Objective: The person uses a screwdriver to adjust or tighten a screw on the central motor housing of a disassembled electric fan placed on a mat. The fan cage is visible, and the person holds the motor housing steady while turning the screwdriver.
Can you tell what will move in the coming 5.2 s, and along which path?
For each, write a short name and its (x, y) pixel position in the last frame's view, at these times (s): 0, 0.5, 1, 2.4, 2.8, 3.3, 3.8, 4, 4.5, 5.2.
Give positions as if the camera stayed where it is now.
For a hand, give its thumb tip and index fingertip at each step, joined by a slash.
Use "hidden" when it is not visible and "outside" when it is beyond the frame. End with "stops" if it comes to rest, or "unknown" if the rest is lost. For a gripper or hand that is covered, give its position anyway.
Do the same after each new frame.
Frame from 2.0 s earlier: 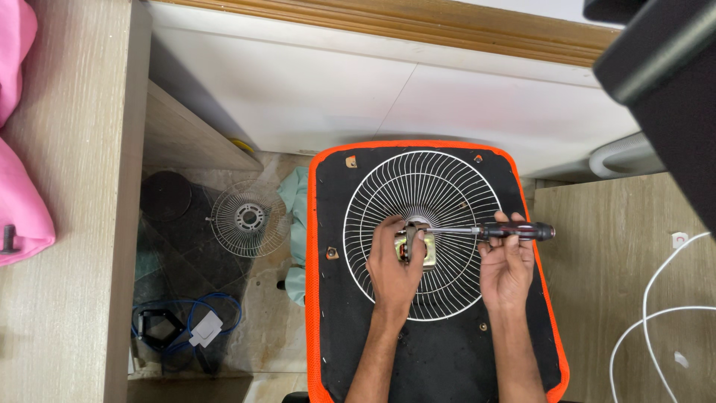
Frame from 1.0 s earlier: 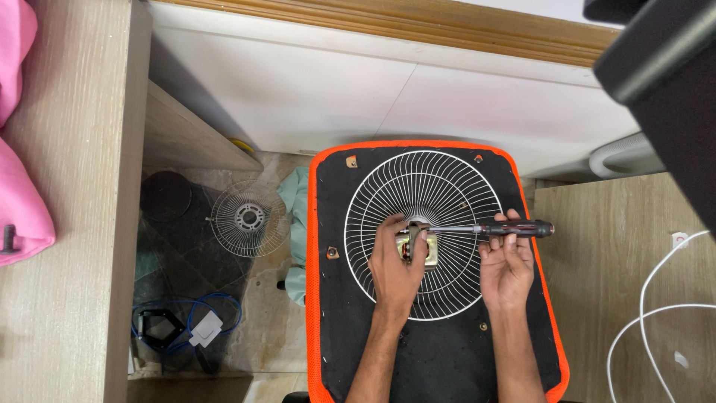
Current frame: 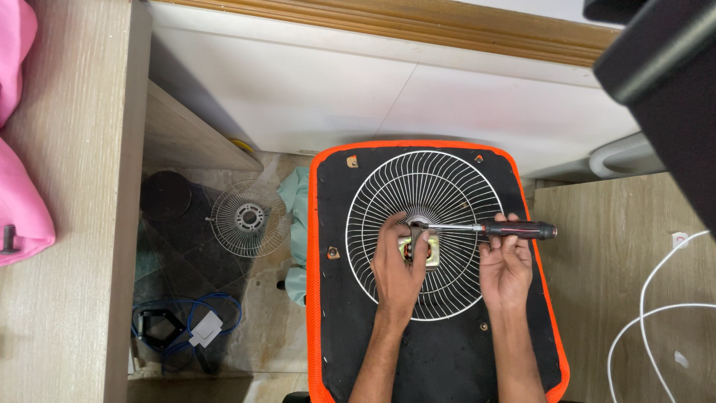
left hand: (422, 232)/(407, 226) (420, 232)/(405, 226) (400, 232)/(404, 223) (402, 233)/(405, 224) (403, 231)/(405, 224) (408, 232)/(408, 225) (402, 233)/(406, 225) (404, 232)/(405, 223) stops

